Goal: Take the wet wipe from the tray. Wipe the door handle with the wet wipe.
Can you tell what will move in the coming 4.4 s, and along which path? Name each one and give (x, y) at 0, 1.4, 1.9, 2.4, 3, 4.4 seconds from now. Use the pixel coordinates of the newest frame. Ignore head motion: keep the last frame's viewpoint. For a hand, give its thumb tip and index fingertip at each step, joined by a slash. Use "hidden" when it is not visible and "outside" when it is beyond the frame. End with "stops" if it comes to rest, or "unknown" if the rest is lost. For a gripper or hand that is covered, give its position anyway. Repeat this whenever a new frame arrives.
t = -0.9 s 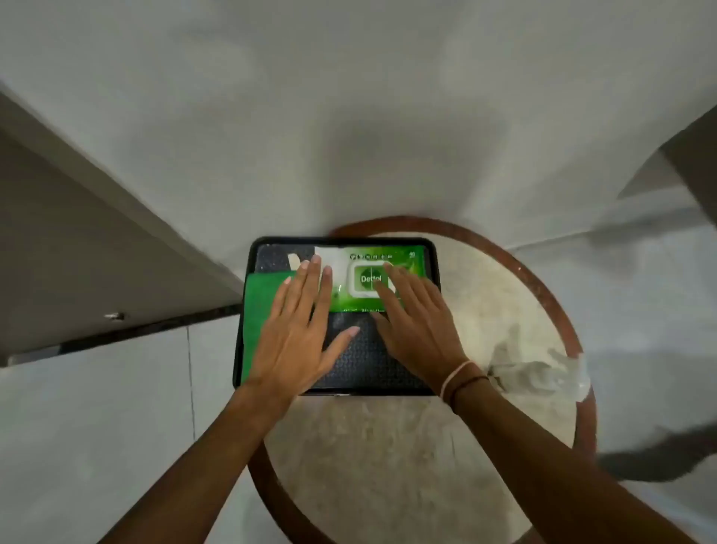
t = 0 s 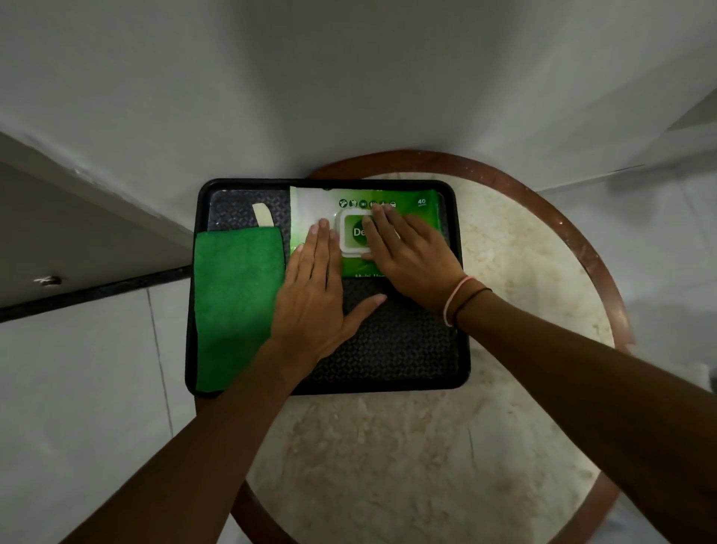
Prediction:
left hand: (379, 295)/(327, 232) (127, 104)/(124, 86) unknown
right hand: (370, 245)/(376, 215) (204, 51)/(204, 53) unknown

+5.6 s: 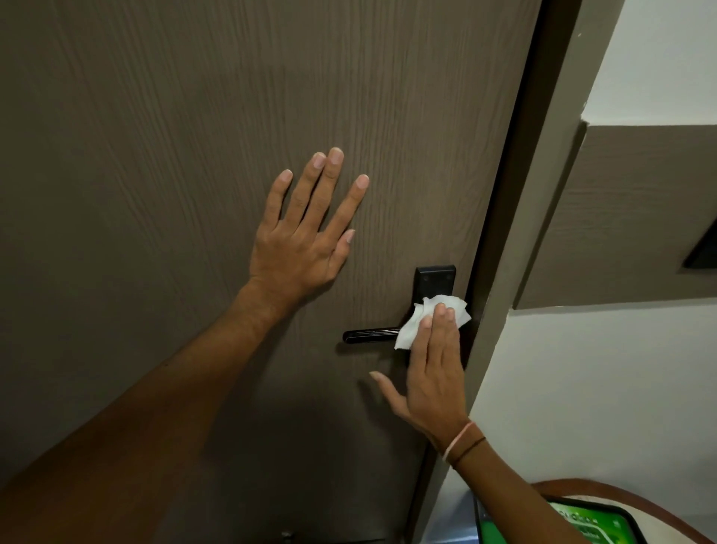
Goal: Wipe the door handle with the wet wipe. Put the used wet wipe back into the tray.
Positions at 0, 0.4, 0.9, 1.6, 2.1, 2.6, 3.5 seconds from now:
white wet wipe: (431, 320) (353, 335) (341, 345) (433, 320) (351, 341) (517, 470) outside
left hand: (347, 225)/(353, 175) (345, 224)/(351, 172) (346, 225)/(353, 174) (341, 224)/(347, 172) (346, 226)/(352, 173) (468, 315)/(449, 278) outside
right hand: (372, 366)/(422, 311) (321, 370)/(338, 314) (321, 362)/(349, 324) (389, 359)/(421, 310) (337, 359)/(326, 331) (535, 454)/(524, 458) outside

